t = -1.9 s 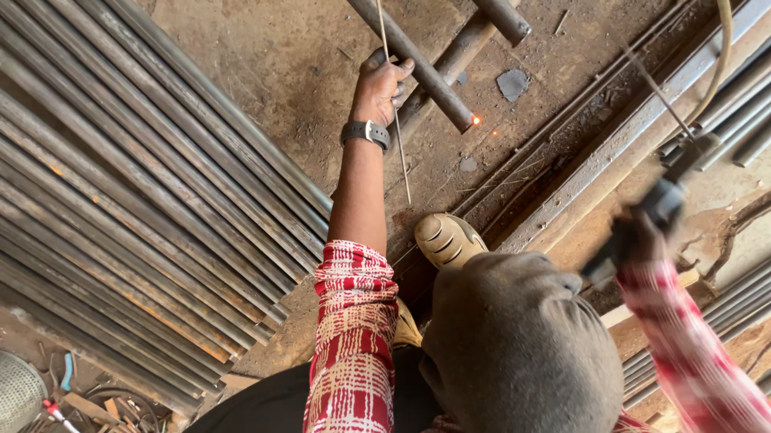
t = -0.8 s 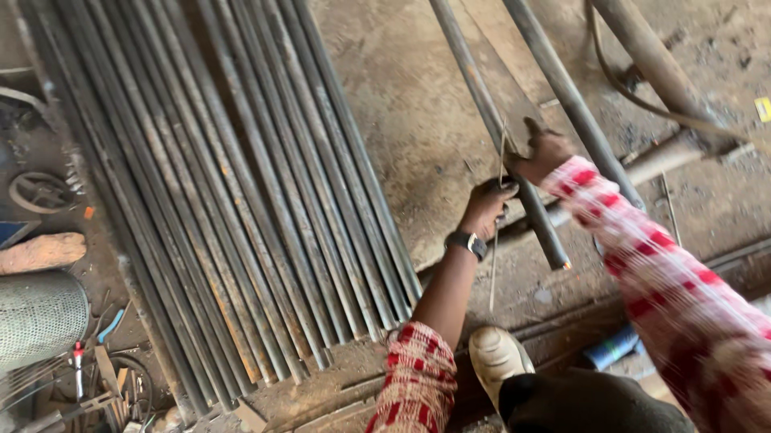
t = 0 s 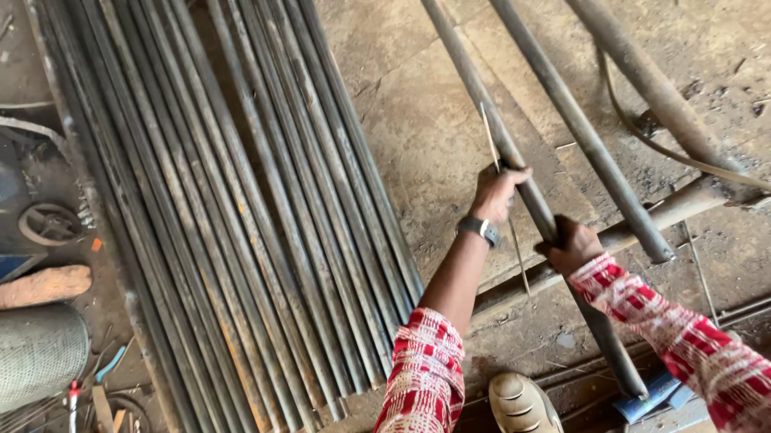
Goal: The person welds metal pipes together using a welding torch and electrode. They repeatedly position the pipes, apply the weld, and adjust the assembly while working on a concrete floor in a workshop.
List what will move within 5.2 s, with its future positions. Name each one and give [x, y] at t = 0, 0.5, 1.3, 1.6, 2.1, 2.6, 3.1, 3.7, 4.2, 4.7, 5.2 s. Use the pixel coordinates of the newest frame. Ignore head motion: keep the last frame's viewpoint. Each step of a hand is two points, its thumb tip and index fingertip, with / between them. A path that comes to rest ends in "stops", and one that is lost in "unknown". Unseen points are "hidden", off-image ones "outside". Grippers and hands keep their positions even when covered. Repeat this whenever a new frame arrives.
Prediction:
blue electrode holder with electrode: [660, 393] [660, 393] [660, 393] [660, 393] [705, 378] [763, 425] outside outside outside outside outside
thin welding rod: [505, 198] [483, 144] [460, 188] [451, 197] [397, 215] [378, 237] [394, 228] [390, 234] stops
gray steel pipe: [532, 198] [523, 174] [630, 222] stops
left hand: [527, 169]/[521, 167] [503, 130]/[503, 130] [486, 181]/[488, 176] [477, 191]/[480, 188] [425, 216]/[427, 212] [405, 237]/[405, 231] [419, 228]/[421, 224] [415, 230]/[416, 228] stops
right hand: [536, 245]/[546, 235] [511, 186]/[524, 175] [656, 180]/[679, 161] [697, 360]/[767, 374] [690, 364]/[701, 399] [742, 393]/[759, 405] outside outside outside outside outside

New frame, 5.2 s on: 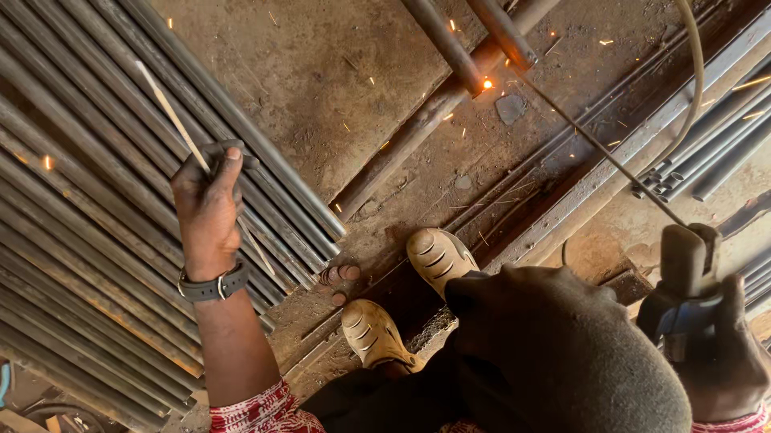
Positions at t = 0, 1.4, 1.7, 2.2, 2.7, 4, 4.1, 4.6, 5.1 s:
blue electrode holder with electrode: [684, 303] [554, 170] [554, 170] [554, 170] [554, 170] [554, 170] [554, 170] [549, 170] [603, 203]
thin welding rod: [206, 168] [236, 271] [248, 269] [326, 163] [420, 68] [444, 178] [444, 177] [449, 188] [450, 185]
gray steel pipe: [239, 118] [314, 196] [319, 200] [371, 133] [429, 82] [430, 76] stops
small round metal disc: hidden hidden [340, 276] [416, 213] [475, 141] [468, 131] stops
left hand: [237, 151]/[238, 149] [287, 183]/[272, 175] [307, 181]/[276, 165] [369, 121]/[329, 108] [434, 87]/[407, 71] [437, 194]/[437, 196] [440, 194]/[441, 197] [446, 192]/[448, 197] [447, 189]/[448, 195]
right hand: [661, 324]/[715, 294] [358, 226]/[353, 214] [346, 278]/[335, 268] [418, 210]/[419, 210] [480, 148]/[478, 136] [463, 135]/[474, 125] [464, 134]/[475, 125] [543, 164]/[589, 163] [643, 193]/[621, 195]

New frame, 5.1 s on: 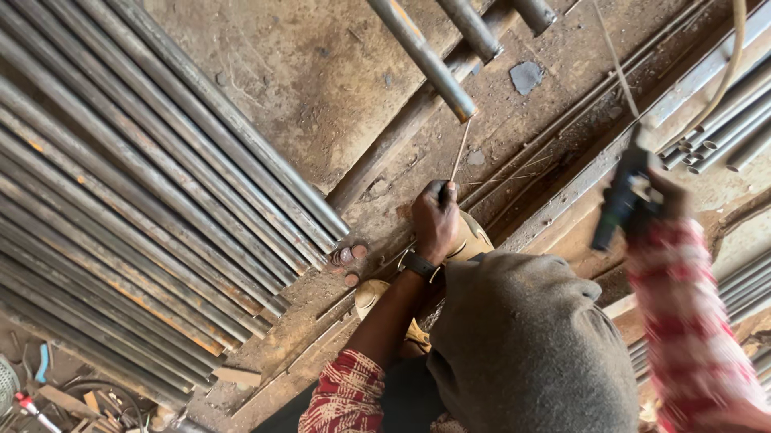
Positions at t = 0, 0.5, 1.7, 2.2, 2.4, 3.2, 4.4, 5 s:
blue electrode holder with electrode: [623, 190] [702, 320] [688, 321] [686, 318] [686, 318] [684, 317] [687, 332] [666, 326]
thin welding rod: [453, 176] [451, 173] [449, 177] [449, 178] [448, 178] [449, 175] [408, 89] [402, 85]
left hand: [449, 181]/[451, 186] [447, 182]/[449, 195] [446, 184]/[451, 194] [446, 184]/[447, 193] [447, 190]/[444, 197] [447, 183]/[447, 197] [420, 27]/[416, 27] [431, 15]/[386, 13]
right hand: [660, 180]/[637, 182] [659, 360]/[733, 301] [651, 342]/[736, 300] [646, 340]/[729, 302] [646, 336]/[728, 302] [651, 335]/[730, 308] [647, 341]/[735, 315] [631, 328]/[713, 291]

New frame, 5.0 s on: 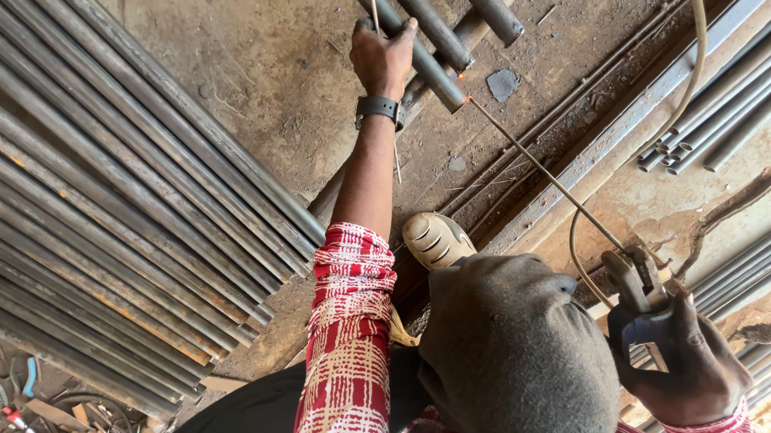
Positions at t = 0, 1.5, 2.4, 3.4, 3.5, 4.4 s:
blue electrode holder with electrode: [647, 319] [656, 292] [553, 159] stops
thin welding rod: [387, 90] [386, 81] [204, 192] [306, 192] [306, 189] [323, 76]
gray steel pipe: [417, 54] [415, 51] [431, 94] stops
gray steel pipe: hidden hidden [227, 174] [383, 144] [382, 142] [323, 61]
left hand: [413, 21]/[369, 20] [417, 15]/[377, 22] [255, 181]/[201, 161] [370, 109]/[353, 109] [372, 113]/[349, 107] [335, 45]/[338, 54]
right hand: [614, 322]/[688, 282] [596, 310]/[675, 267] [554, 149]/[577, 143] [390, 259]/[373, 255] [392, 255]/[375, 252] [481, 172]/[477, 175]

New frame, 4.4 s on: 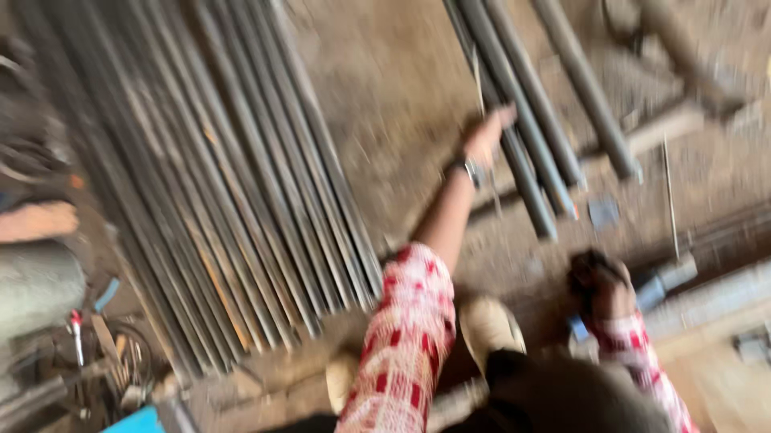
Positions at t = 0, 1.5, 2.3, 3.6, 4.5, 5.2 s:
thin welding rod: [487, 130] [492, 88] [520, 144] [520, 262] [539, 255] [539, 258]
gray steel pipe: [500, 120] [483, 81] [569, 160] stops
small round metal disc: hidden hidden [575, 281] [593, 236] [585, 230] [582, 224]
left hand: [513, 113]/[508, 120] [510, 97]/[497, 96] [552, 134]/[531, 138] [506, 276]/[506, 273] [527, 266]/[529, 262] [532, 266]/[533, 270]
right hand: [588, 275]/[582, 275] [483, 159]/[504, 148] [575, 278]/[570, 281] [581, 242]/[596, 233] [583, 234]/[595, 226] [597, 244]/[612, 234]

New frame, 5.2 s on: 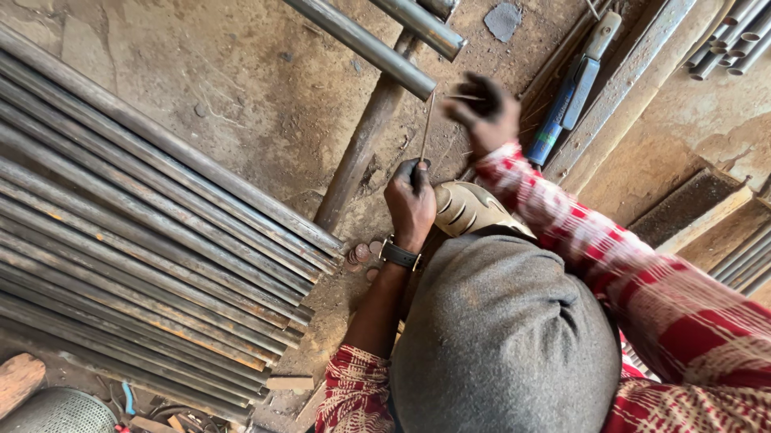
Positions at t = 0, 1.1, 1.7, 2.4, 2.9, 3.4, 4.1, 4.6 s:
blue electrode holder with electrode: [575, 90] [721, 334] [623, 280] [623, 283] [619, 284] [619, 280] [624, 277] [646, 289]
thin welding rod: [423, 153] [441, 133] [444, 136] [439, 138] [440, 141] [437, 152] [437, 140] [371, 95]
gray steel pipe: [364, 45] [364, 45] [364, 45] [364, 45] [364, 45] [364, 45] [364, 45] [406, 51]
small round metal disc: [432, 94] [443, 58] [447, 72] [445, 75] hidden hidden hidden hidden
left hand: [421, 165]/[427, 166] [439, 131]/[448, 144] [441, 143]/[450, 154] [438, 146]/[447, 149] [437, 146]/[446, 150] [446, 159]/[437, 156] [439, 143]/[443, 154] [345, 10]/[342, 21]
right hand: [454, 103]/[463, 82] [682, 296]/[707, 255] [593, 306]/[671, 258] [600, 316]/[672, 260] [595, 315]/[669, 257] [596, 304]/[665, 250] [594, 305]/[664, 256] [609, 298]/[700, 263]

